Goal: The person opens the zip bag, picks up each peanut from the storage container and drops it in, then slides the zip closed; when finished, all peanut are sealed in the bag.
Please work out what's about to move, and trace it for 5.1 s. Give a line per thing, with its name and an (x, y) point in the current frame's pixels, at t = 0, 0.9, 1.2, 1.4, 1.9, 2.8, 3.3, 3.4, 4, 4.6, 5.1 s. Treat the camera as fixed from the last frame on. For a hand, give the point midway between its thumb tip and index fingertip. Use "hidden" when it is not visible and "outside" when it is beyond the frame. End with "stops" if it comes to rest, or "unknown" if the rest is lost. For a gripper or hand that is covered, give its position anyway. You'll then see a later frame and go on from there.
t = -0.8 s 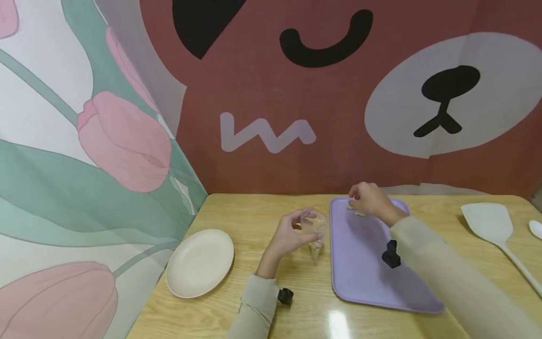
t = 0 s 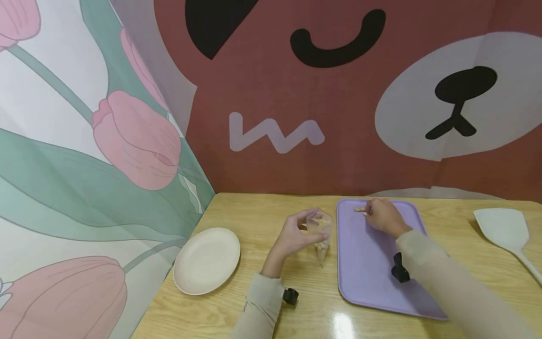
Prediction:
peanut: (367, 214) (319, 208) (315, 212) (313, 219) hidden hidden hidden hidden hidden hidden hidden
peanut: (359, 209) hidden hidden hidden hidden (356, 211) (357, 207) (356, 202) (319, 210) (315, 217) hidden
right hand: (370, 216) (322, 211) (317, 216) (316, 217) (328, 204) (359, 212) (359, 207) (357, 202) (323, 213) (319, 218) (320, 222)

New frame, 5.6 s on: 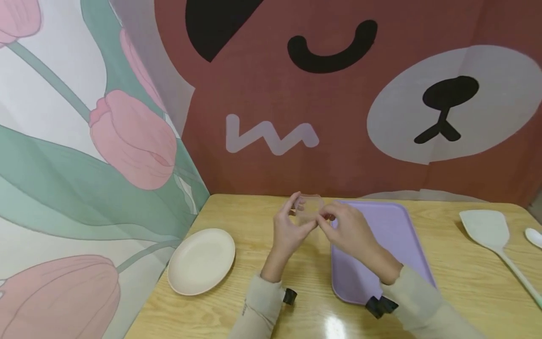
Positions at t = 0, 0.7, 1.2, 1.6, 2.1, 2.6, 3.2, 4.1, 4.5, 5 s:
clear zip bag: (310, 217) (330, 227) (322, 233) (322, 235) (325, 235) (327, 234) (328, 232) (328, 231) (332, 230) (315, 238)
left hand: (313, 206) (315, 210) (323, 215) (323, 213) (326, 215) (322, 213) (321, 212) (316, 210) (316, 210) (301, 220)
right hand: (320, 220) (359, 222) (334, 218) (331, 218) (330, 221) (336, 219) (339, 217) (355, 222) (361, 222) (338, 235)

